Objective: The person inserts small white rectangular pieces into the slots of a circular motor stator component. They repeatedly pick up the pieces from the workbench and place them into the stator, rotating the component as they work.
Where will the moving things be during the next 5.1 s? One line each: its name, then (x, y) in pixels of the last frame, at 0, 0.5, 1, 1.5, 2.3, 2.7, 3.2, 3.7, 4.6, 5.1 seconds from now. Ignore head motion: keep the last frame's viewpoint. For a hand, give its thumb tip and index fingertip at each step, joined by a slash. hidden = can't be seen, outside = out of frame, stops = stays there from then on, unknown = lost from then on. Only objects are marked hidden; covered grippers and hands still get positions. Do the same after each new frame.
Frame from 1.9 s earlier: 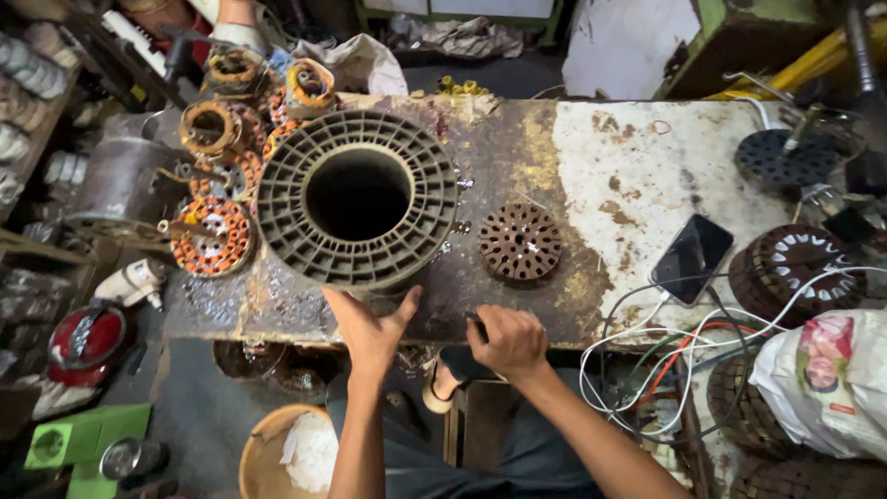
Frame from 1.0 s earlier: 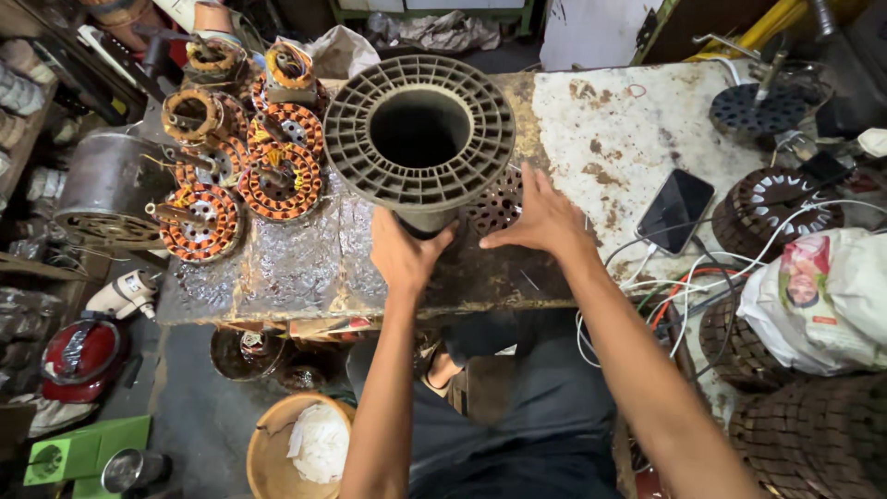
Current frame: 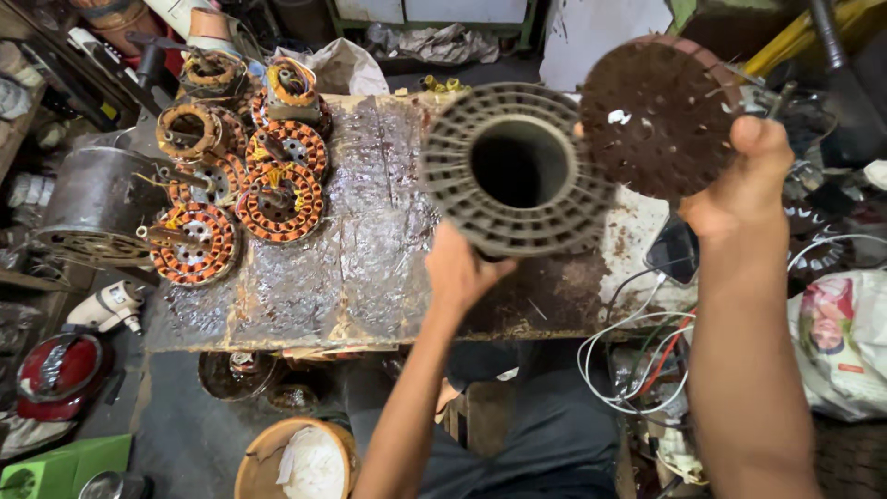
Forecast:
large grey ribbed plastic spool: (518, 172) (538, 168) (562, 220) (555, 218) (547, 233) stops
brown slotted stator core: (660, 116) (599, 122) (571, 159) (574, 153) (578, 167) (569, 169) (573, 167) (580, 177) stops
short dark metal rod: hidden hidden (614, 84) (636, 89) (658, 152) (645, 161) (659, 162) (661, 176) (660, 173) (651, 169)
left hand: (514, 265)/(473, 211) (543, 248)/(501, 204) (536, 268)/(515, 232) (546, 271)/(528, 235) (529, 305)/(518, 264) (509, 205)/(470, 134) (538, 190)/(511, 121) (538, 210)/(525, 171) (552, 196)/(535, 149) (549, 192)/(527, 170)
right hand: (744, 130)/(674, 71) (633, 82)/(634, 77) (582, 124)/(570, 106) (574, 141)/(576, 105) (575, 202)/(594, 144) (571, 201)/(593, 143) (602, 161)/(609, 142) (596, 192)/(607, 168) (603, 178)/(612, 154) (602, 176)/(612, 161)

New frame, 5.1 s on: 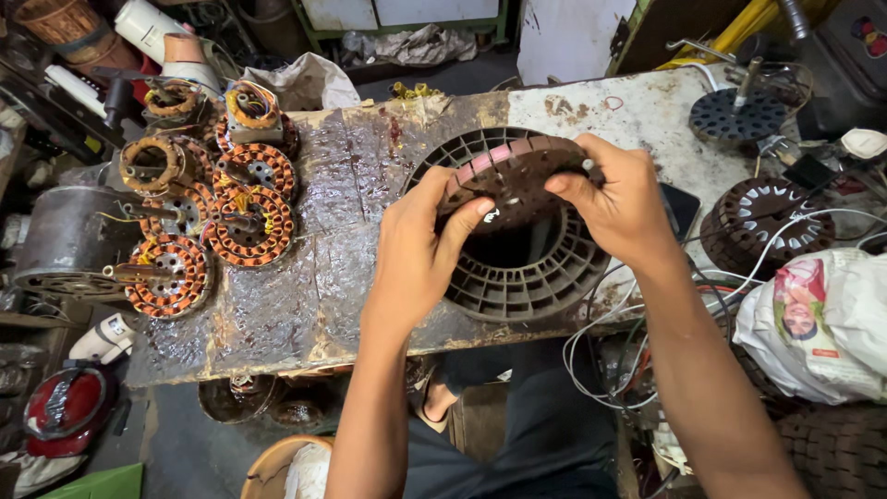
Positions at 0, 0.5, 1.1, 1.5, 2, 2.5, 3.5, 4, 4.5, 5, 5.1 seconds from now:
brown slotted stator core: (513, 183) (511, 180) (494, 158) stops
short dark metal rod: (592, 171) (619, 163) (738, 292) hidden hidden hidden hidden hidden hidden (490, 317) (495, 320)
left hand: (486, 204)/(463, 184) (494, 216)/(454, 139) (281, 414)/(280, 404) outside/(364, 496) outside outside (320, 471)/(327, 462) (340, 447)/(334, 446) (369, 436)/(322, 425) (370, 444)/(360, 429) (361, 444)/(362, 437)
right hand: (542, 182)/(557, 164) (551, 182)/(562, 143) (671, 242)/(667, 214) outside/(407, 491) (378, 486)/(373, 475) (360, 453)/(357, 446) (420, 400)/(416, 395) (444, 356)/(440, 351) (447, 308)/(446, 304) (459, 304)/(456, 303) (462, 303)/(460, 302)

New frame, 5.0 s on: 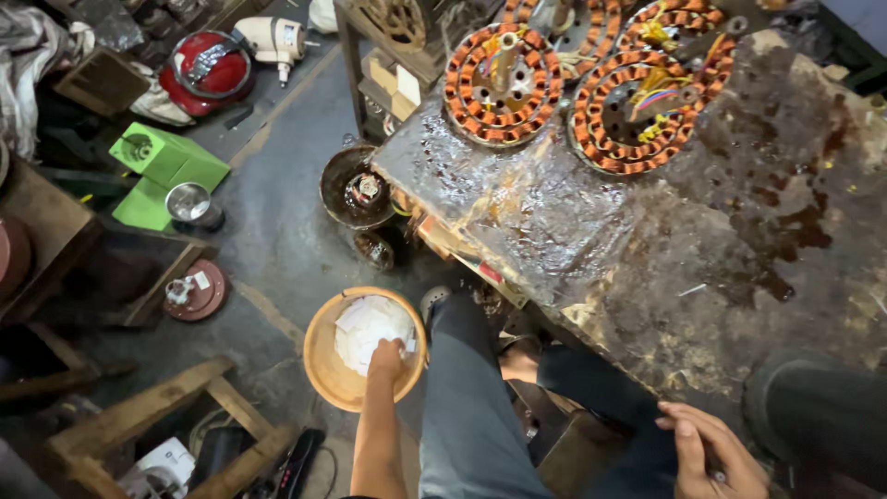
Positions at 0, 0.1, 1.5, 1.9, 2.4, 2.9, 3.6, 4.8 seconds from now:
short dark metal rod: (717, 473) (722, 483) outside outside outside outside outside hidden
bunch of small white paper pieces: hidden hidden (832, 395) (884, 370) outside stops
small white insulation piece: hidden hidden hidden hidden hidden (657, 494) outside outside
left hand: (403, 366)/(404, 344) (397, 359)/(401, 353) (595, 266)/(589, 245) (648, 271)/(633, 260) (663, 268)/(660, 260) (650, 493)/(658, 468) outside outside
right hand: (684, 419)/(676, 410) (691, 424)/(684, 415) (715, 496)/(703, 482) outside/(700, 498) outside/(677, 492) outside outside outside

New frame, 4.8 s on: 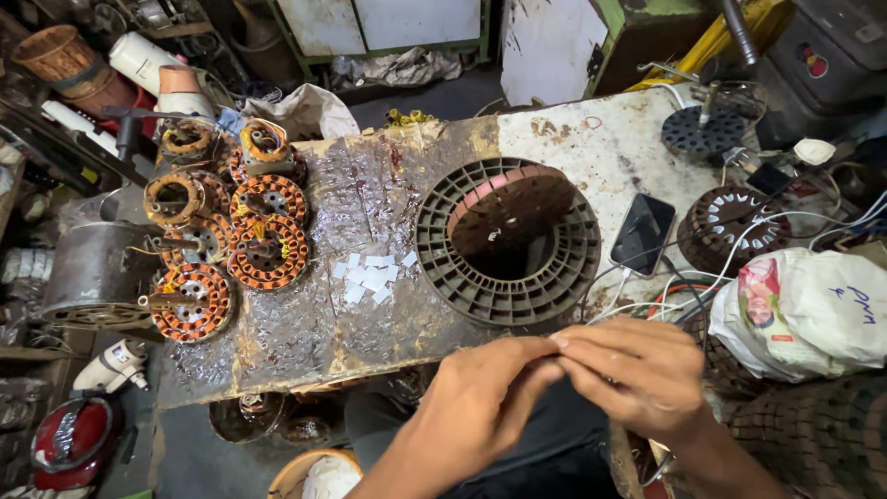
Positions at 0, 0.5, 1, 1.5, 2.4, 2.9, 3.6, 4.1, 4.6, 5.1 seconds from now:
brown slotted stator core: (511, 211) (511, 211) (517, 213) (538, 213) (540, 213) (538, 212) (526, 220) (536, 244) (518, 229) (515, 205)
short dark metal rod: hidden (615, 292) (587, 234) (584, 247) (589, 254) (572, 268) (593, 226) (613, 311) (579, 212) (592, 164)
small white insulation piece: (557, 347) (553, 261) (532, 211) (545, 219) (547, 218) (540, 217) (529, 217) (541, 257) (534, 225) (527, 195)
left hand: (550, 376)/(548, 351) (490, 246)/(459, 205) (510, 247)/(498, 230) (530, 247)/(520, 220) (526, 247)/(516, 218) (524, 247)/(514, 218) (510, 243)/(505, 219) (522, 285)/(521, 258) (504, 269)/(488, 224) (486, 248)/(467, 212)
right hand: (564, 356)/(567, 340) (568, 271)/(569, 256) (544, 222)/(547, 207) (556, 222)/(558, 209) (548, 231)/(560, 211) (558, 229)/(554, 217) (536, 225)/(536, 187) (561, 268)/(564, 251) (540, 234)/(528, 203) (541, 218)/(535, 174)

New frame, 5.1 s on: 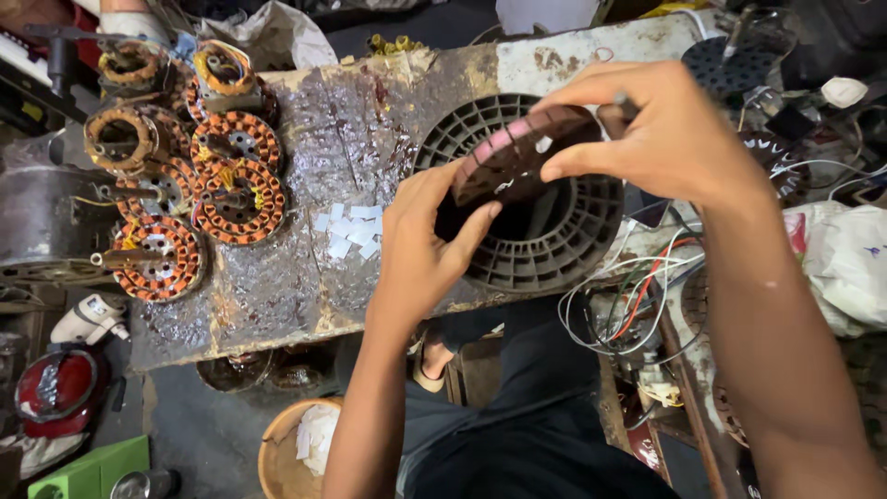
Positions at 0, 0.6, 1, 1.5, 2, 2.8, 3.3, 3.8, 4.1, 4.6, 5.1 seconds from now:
short dark metal rod: (624, 105) (631, 101) (610, 181) (585, 275) (562, 364) hidden hidden (591, 195) (582, 211) (590, 195) (552, 215)
small white insulation piece: hidden hidden hidden (366, 251) (512, 369) (529, 362) (569, 267) (533, 165) (549, 172) (540, 163) (543, 167)
left hand: (490, 208)/(469, 165) (460, 204)/(416, 149) (382, 226)/(370, 225) (382, 251)/(373, 248) (496, 372)/(500, 361) (516, 359)/(522, 357) (551, 297)/(511, 264) (511, 201)/(499, 183) (518, 209)/(508, 183) stops
right hand: (556, 173)/(551, 117) (554, 154)/(553, 87) (819, 222)/(781, 200) (658, 398)/(631, 385) (522, 376)/(521, 345) (549, 361)/(551, 346) (579, 270)/(581, 256) (547, 169)/(553, 152) (554, 177)/(559, 164) (549, 172)/(561, 154) (558, 198)/(554, 166)

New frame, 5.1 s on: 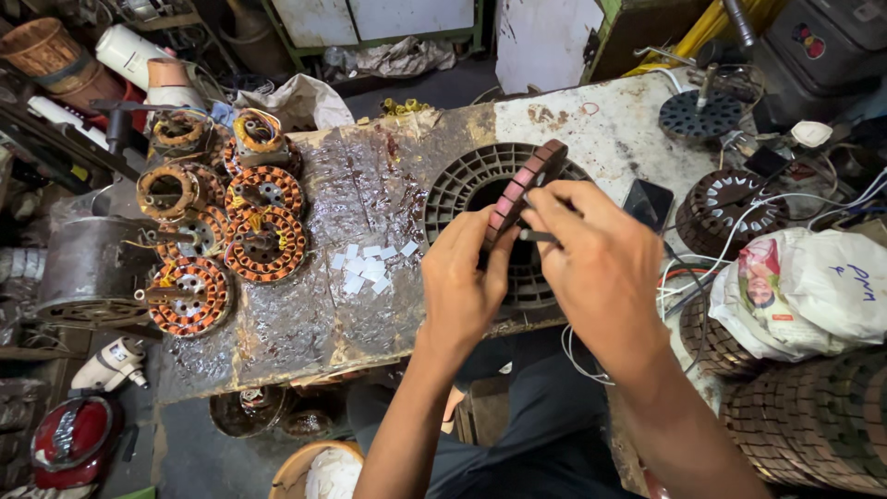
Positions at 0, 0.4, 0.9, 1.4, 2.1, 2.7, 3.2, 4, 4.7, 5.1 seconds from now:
brown slotted stator core: (524, 191) (522, 195) (517, 206) (526, 217) (512, 189) (525, 193) (533, 196) (523, 195) stops
short dark metal rod: (538, 237) (580, 214) (585, 200) (584, 204) (560, 134) (610, 150) (607, 165) (595, 156) (592, 181) (594, 181)
small white insulation piece: hidden hidden hidden hidden (504, 182) (533, 176) (538, 184) (531, 162) (522, 171) (527, 185)
small white insulation piece: (528, 198) (528, 202) (522, 201) (527, 211) (521, 170) (549, 178) (554, 188) (548, 165) (541, 172) (545, 183)
small white insulation piece: hidden hidden hidden hidden hidden hidden hidden hidden (397, 180) (451, 157)
left hand: (510, 231)/(500, 210) (508, 233)/(498, 212) (502, 231)/(494, 209) (522, 234)/(510, 203) (515, 207)/(489, 179) (533, 199)/(519, 163) (541, 203)/(517, 178) (391, 262)/(389, 252) (400, 190)/(396, 196) (457, 164)/(452, 169)
right hand: (542, 224)/(536, 197) (535, 200)/(546, 174) (533, 206)/(540, 169) (542, 227)/(528, 189) (526, 165)/(504, 139) (559, 170)/(549, 155) (561, 183)/(555, 173) (552, 186)/(548, 157) (549, 214)/(544, 179) (549, 210)/(551, 183)

